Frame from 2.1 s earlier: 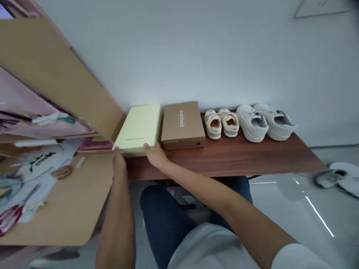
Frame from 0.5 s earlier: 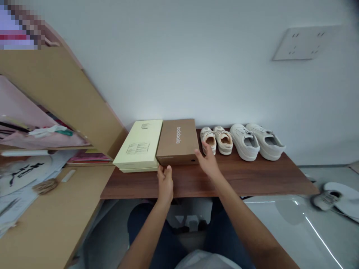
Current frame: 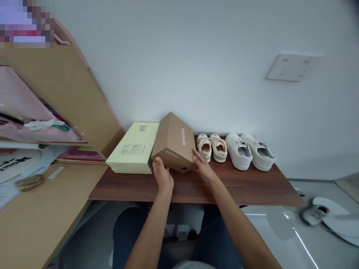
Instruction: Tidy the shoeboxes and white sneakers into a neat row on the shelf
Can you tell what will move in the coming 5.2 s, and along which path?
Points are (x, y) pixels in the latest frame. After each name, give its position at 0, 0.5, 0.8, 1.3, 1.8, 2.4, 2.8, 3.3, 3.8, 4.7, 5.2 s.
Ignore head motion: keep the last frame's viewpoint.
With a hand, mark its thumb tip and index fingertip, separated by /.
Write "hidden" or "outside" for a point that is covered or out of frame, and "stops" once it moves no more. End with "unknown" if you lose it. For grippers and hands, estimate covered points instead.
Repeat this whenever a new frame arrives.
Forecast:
small cream sneaker: (218, 147) (218, 147) (218, 147) (223, 145) (222, 148) (222, 146) (223, 146) (223, 146) (223, 146) (222, 144) (227, 148)
large white sneaker: (238, 151) (238, 151) (238, 151) (238, 151) (238, 151) (238, 151) (240, 146) (248, 147) stops
large white sneaker: (259, 152) (259, 152) (259, 152) (259, 152) (259, 152) (259, 152) (259, 148) (268, 149) stops
left hand: (158, 158)/(159, 154) (182, 172)/(174, 158) (180, 166)/(177, 156) (213, 153)/(210, 148) (211, 161)/(202, 152) (195, 159)/(189, 148) (253, 165)/(249, 155) (248, 155)/(246, 158) (247, 163)/(239, 156) (214, 159)/(205, 146) (213, 170)/(206, 153)
right hand: (191, 157)/(191, 150) (202, 153)/(198, 151) (208, 159)/(205, 155) (222, 153)/(227, 150) (226, 154)/(226, 156) (225, 158)/(227, 157) (261, 159)/(269, 154) (279, 158)/(280, 160) (279, 161)/(285, 161) (219, 152)/(224, 146) (226, 156)/(232, 149)

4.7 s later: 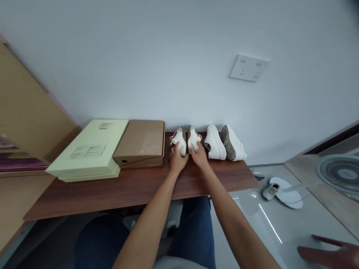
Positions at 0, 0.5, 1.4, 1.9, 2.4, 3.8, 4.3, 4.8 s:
brown cardboard shoebox: (141, 143) (141, 143) (151, 141) (155, 144) stops
left hand: (187, 155)/(178, 143) (184, 166)/(177, 150) (145, 156)/(132, 149) (72, 194)/(57, 185) (38, 179)/(38, 172) (60, 158)/(68, 156) (61, 155)/(72, 153) (64, 161)/(75, 159)
right hand: (190, 148)/(196, 142) (197, 151)/(203, 145) (160, 157)/(165, 146) (128, 183)/(137, 163) (101, 185)/(119, 169) (98, 156)/(123, 144) (101, 154)/(124, 143) (101, 156)/(115, 149)

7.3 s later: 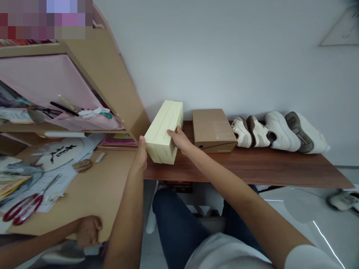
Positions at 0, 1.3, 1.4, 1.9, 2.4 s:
left hand: (139, 137)/(152, 132) (143, 140)/(147, 137) (144, 141)/(148, 138) (146, 142)/(147, 137) (152, 127)/(145, 120)
right hand: (167, 130)/(171, 125) (177, 136)/(180, 134) (177, 138)/(182, 134) (175, 138)/(182, 133) (207, 120)/(208, 111)

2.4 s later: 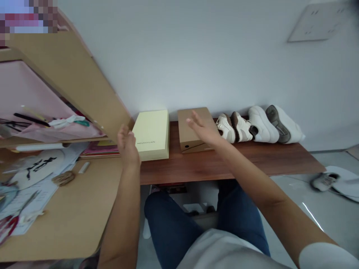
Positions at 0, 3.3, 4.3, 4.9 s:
brown cardboard shoebox: (197, 130) (197, 120) (192, 127) (192, 127)
left hand: (132, 132)/(125, 125) (181, 128)/(177, 120) unknown
right hand: (186, 120)/(189, 111) (216, 122)/(208, 124) (223, 124)/(221, 121) (249, 129)/(247, 126)

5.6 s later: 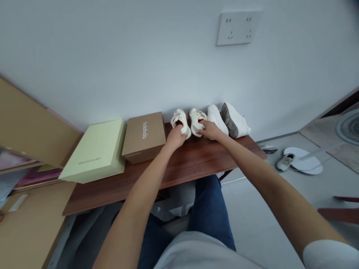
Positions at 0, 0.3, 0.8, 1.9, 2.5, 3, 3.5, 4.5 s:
small cream sneaker: (180, 123) (178, 124) (177, 127) (178, 133) stops
small cream sneaker: (197, 122) (194, 121) (193, 125) (192, 129) stops
left hand: (186, 136)/(183, 130) (184, 139)/(184, 133) (184, 141)/(183, 135) (215, 138)/(210, 131) (220, 137)/(215, 133) (224, 136)/(223, 131) (223, 136)/(223, 130) (227, 130)/(224, 124)
right hand: (196, 133)/(198, 127) (196, 134)/(195, 127) (194, 138)/(193, 132) (230, 124)/(232, 118) (239, 134)/(238, 130) (238, 133)/(237, 127) (235, 135)/(234, 129) (232, 126)/(231, 121)

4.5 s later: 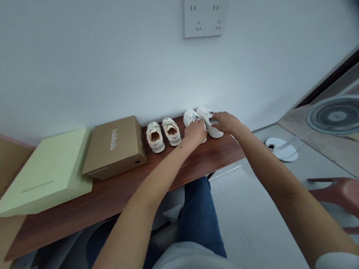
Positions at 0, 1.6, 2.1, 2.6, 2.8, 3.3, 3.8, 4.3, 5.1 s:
pale yellow shoebox: (52, 170) (48, 174) (50, 175) (24, 215) (11, 229) (17, 176) (46, 174) (40, 176) outside
brown cardboard shoebox: (114, 146) (113, 149) (117, 150) (116, 153) (116, 153) (116, 153) (116, 153) (116, 153) (93, 153)
large white sneaker: (193, 123) (189, 130) stops
left hand: (207, 132)/(203, 125) (13, 201)/(20, 200) (18, 206)/(21, 207) outside outside (54, 203)/outside (75, 200)/(81, 182) (71, 199)/(77, 181) (88, 169)/(39, 162)
right hand: (212, 127)/(211, 120) (106, 182)/(102, 154) (115, 182)/(107, 158) (48, 226)/(79, 193) (42, 240)/(74, 205) (19, 191)/(39, 176) (66, 201)/(73, 186) (113, 185)/(116, 175) (128, 166)/(132, 160)

